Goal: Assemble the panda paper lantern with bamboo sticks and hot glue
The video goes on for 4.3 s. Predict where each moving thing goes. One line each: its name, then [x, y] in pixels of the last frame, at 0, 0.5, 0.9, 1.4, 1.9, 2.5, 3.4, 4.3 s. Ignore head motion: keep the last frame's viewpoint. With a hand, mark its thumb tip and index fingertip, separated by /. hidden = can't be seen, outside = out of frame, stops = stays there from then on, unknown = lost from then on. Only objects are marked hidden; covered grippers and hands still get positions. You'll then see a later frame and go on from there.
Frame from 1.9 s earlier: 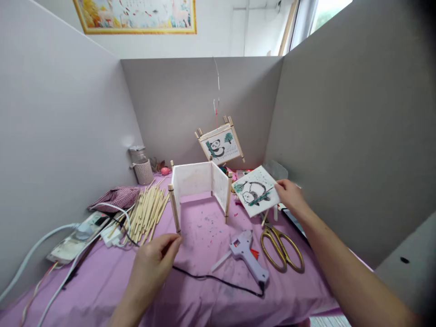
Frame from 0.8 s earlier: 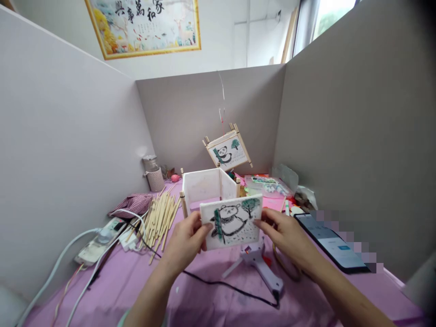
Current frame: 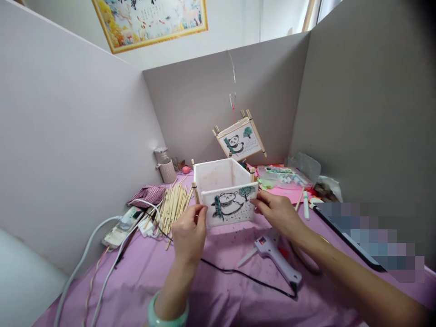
loose panda drawing paper panel: [229, 205] [228, 204] [227, 203] [226, 202] [224, 201] [224, 201] [231, 205] [205, 243]
left hand: [204, 208]/[205, 208] [202, 205]/[192, 205] [201, 203]/[196, 203] [200, 203]/[196, 200] [198, 203]/[195, 202] [198, 202]/[194, 200] [227, 196]/[225, 191] [200, 192]/[195, 203]
right hand: [253, 200]/[256, 208] [252, 198]/[253, 205] [252, 198]/[253, 205] [251, 197]/[251, 204] [249, 197]/[249, 203] [250, 196]/[250, 198] [255, 197]/[255, 200] [248, 200]/[252, 202]

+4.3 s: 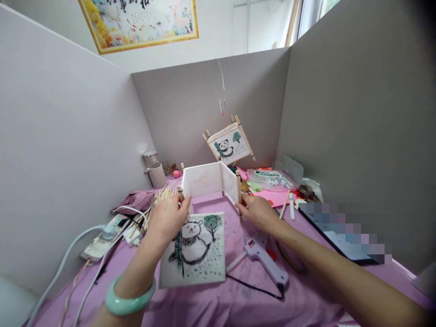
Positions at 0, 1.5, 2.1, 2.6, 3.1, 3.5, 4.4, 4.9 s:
loose panda drawing paper panel: [194, 249] [182, 283] [168, 215] [170, 214] [170, 214] [172, 216] [171, 217] [168, 216]
three-sided bamboo and paper lantern frame: [208, 184] [210, 201] [210, 200] [211, 199] [210, 200] [210, 201] [210, 200] [211, 194]
single bamboo stick: [285, 205] [285, 205] [285, 205] [281, 213] [256, 188] [246, 191] [251, 196] [197, 213]
left hand: [190, 197]/[184, 208] [185, 215]/[184, 214] [181, 180]/[181, 178] [183, 178]/[183, 176] [185, 178]/[184, 176] [184, 180]/[183, 178] [186, 180]/[185, 176] [186, 179]/[186, 175]
right hand: [238, 203]/[242, 205] [219, 176]/[217, 181] [214, 173]/[217, 170] [286, 208]/[284, 210] [252, 188]/[254, 194] [242, 189]/[245, 196] [246, 195]/[247, 200] [195, 213]/[195, 220]

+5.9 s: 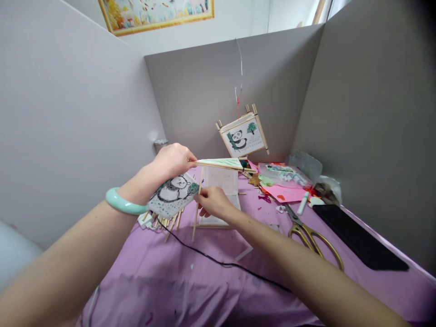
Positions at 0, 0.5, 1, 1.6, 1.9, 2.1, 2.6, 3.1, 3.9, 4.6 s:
loose panda drawing paper panel: [173, 193] [165, 186] [163, 185] [166, 185] [166, 186] [167, 187] [166, 191] [169, 190] [171, 191] [184, 181]
three-sided bamboo and paper lantern frame: [221, 184] [221, 186] [221, 187] [220, 186] [220, 186] [220, 185] [221, 184] [221, 184] [224, 188] [228, 179]
single bamboo stick: [198, 204] [192, 202] [193, 196] [196, 192] [197, 192] [198, 192] [199, 192] [198, 192] [198, 196] [210, 196]
left hand: [198, 163]/[196, 163] [197, 164]/[194, 165] [199, 165]/[195, 165] [199, 162]/[195, 161] [199, 162]/[196, 161] [200, 162]/[196, 159] [196, 162]/[193, 158] [199, 163]/[193, 161] [202, 162]/[191, 162] [208, 157]/[200, 158]
right hand: [194, 198]/[198, 206] [191, 192]/[194, 202] [195, 191]/[195, 196] [196, 187]/[197, 189] [196, 189]/[197, 190] [197, 190]/[198, 189] [198, 188]/[200, 188] [200, 193]/[198, 190] [218, 229]/[219, 224] [220, 213]/[220, 207]

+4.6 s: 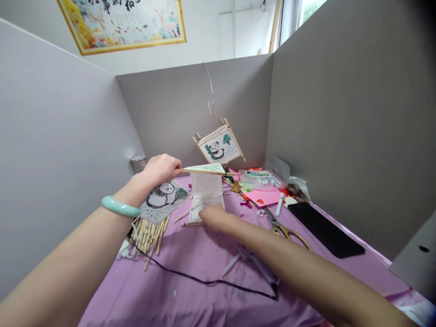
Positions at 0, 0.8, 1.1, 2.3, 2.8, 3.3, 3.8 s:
loose panda drawing paper panel: [161, 199] [165, 196] [164, 195] [156, 186] [155, 184] [156, 187] [167, 195]
three-sided bamboo and paper lantern frame: [207, 191] [204, 186] [202, 185] [201, 181] [201, 181] [200, 180] [195, 174]
single bamboo stick: [191, 211] [189, 207] [186, 204] [184, 188] [184, 188] [185, 188] [182, 172]
left hand: [186, 171]/[178, 173] [184, 169]/[180, 171] [184, 170]/[179, 172] [180, 164]/[177, 167] [181, 164]/[176, 167] [179, 164]/[175, 165] [174, 162]/[172, 172]
right hand: [203, 227]/[204, 220] [198, 206]/[198, 203] [197, 203]/[196, 204] [184, 194]/[184, 200] [182, 193]/[184, 198] [182, 194]/[185, 194] [192, 179]/[191, 195]

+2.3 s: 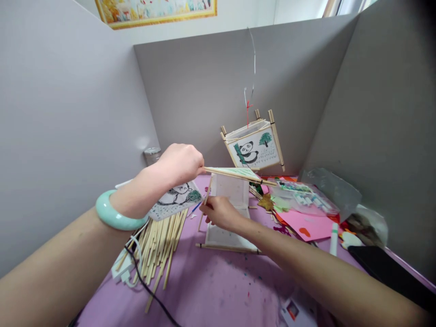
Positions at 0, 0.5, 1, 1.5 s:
loose panda drawing paper panel: [170, 197] [169, 194] [169, 200] [186, 223]
single bamboo stick: [205, 202] [204, 201] [206, 201] [210, 187]
left hand: [204, 169]/[199, 172] [205, 169]/[197, 172] [204, 171]/[196, 170] [201, 171]/[194, 184]
right hand: [203, 207]/[202, 214] [200, 204]/[202, 211] [200, 206]/[203, 206] [222, 197]/[216, 217]

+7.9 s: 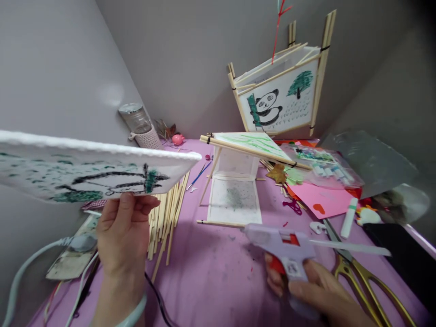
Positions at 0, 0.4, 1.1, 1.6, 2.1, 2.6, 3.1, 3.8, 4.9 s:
loose panda drawing paper panel: [95, 173] [104, 175] [83, 170] [82, 169] [83, 169] [85, 169] [89, 169] [97, 168] hidden
lavender hot glue gun: [287, 250] [252, 227] [231, 224] [231, 223] [233, 224] [237, 225] [248, 228] [258, 231] [275, 235]
left hand: [134, 193]/[133, 197] [137, 193]/[138, 195] [116, 197]/[121, 201] [115, 195]/[118, 200] [115, 195]/[118, 204] [115, 196]/[118, 202] [119, 195]/[121, 203] [120, 196]/[124, 198] unknown
right hand: [281, 273]/[265, 261] [243, 238]/[236, 242] [224, 220]/[224, 240] [222, 221]/[224, 240] [225, 223]/[228, 244] [230, 224]/[232, 246] [240, 227]/[241, 252] [250, 229]/[251, 254] [266, 231]/[267, 257]

